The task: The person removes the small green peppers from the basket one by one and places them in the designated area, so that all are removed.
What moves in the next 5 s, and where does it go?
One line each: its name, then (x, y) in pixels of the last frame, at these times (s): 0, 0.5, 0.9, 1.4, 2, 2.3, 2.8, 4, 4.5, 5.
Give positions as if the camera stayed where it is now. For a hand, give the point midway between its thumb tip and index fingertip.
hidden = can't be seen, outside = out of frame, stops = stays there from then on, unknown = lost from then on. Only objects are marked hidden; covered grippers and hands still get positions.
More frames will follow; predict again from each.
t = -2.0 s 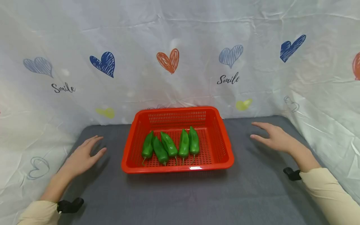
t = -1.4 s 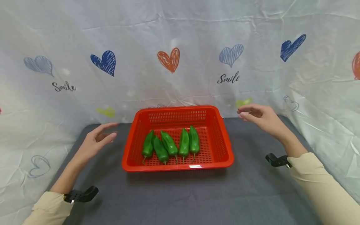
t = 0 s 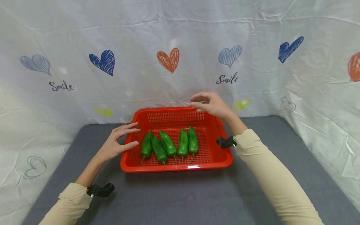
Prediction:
right hand: (190, 103) (184, 108) (181, 112) (177, 117) (179, 120) (181, 121) (183, 124) (184, 126) (184, 124) (183, 120)

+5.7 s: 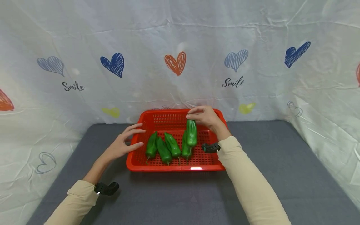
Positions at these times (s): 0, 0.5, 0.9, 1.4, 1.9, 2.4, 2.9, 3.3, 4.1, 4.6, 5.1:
small green pepper: (191, 133) (192, 130) (195, 129) (204, 126) (216, 122) (222, 120) (230, 117) (236, 118) (240, 129) (237, 134) (237, 135)
right hand: (186, 116) (186, 113) (188, 111) (198, 107) (211, 103) (218, 102) (225, 101) (230, 102) (234, 116) (233, 120) (233, 121)

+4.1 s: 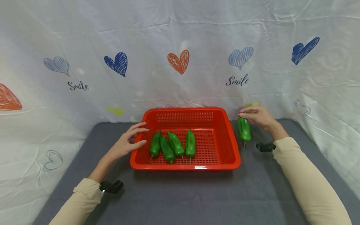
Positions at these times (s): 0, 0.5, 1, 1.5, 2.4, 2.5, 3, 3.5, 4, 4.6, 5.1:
right hand: (239, 115) (237, 119) (237, 120) (241, 120) (246, 111) (244, 110) (234, 109) (220, 106) (211, 102) (198, 102) (187, 110)

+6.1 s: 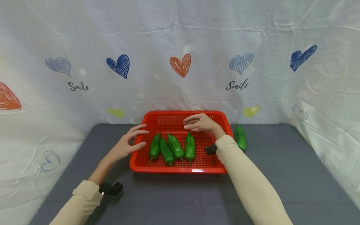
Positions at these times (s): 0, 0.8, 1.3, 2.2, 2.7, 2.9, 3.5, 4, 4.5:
small green pepper: (190, 147) (189, 148) (190, 147) (189, 142) (188, 136) (188, 135) (186, 133) (186, 128) (193, 125)
right hand: (184, 124) (185, 135) (185, 136) (185, 129) (186, 123) (186, 121) (184, 119) (184, 113) (190, 110)

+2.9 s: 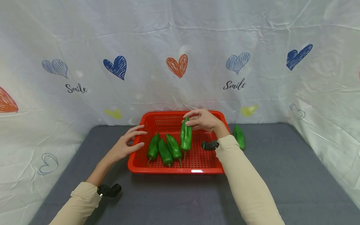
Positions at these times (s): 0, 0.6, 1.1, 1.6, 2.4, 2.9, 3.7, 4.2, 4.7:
small green pepper: (186, 135) (184, 133) (183, 128) (190, 125) (207, 122) (223, 121) (240, 127) (251, 126) (253, 131)
right hand: (184, 121) (182, 119) (181, 113) (187, 110) (205, 106) (223, 105) (239, 110) (250, 112) (250, 117)

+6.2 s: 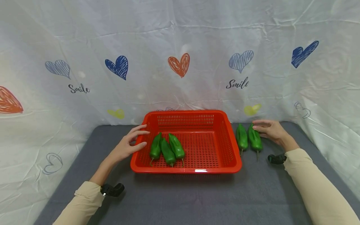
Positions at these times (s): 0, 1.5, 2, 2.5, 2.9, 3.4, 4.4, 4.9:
right hand: (252, 125) (249, 112) (241, 109) (231, 104) (218, 98) (202, 98) (182, 107) (180, 114)

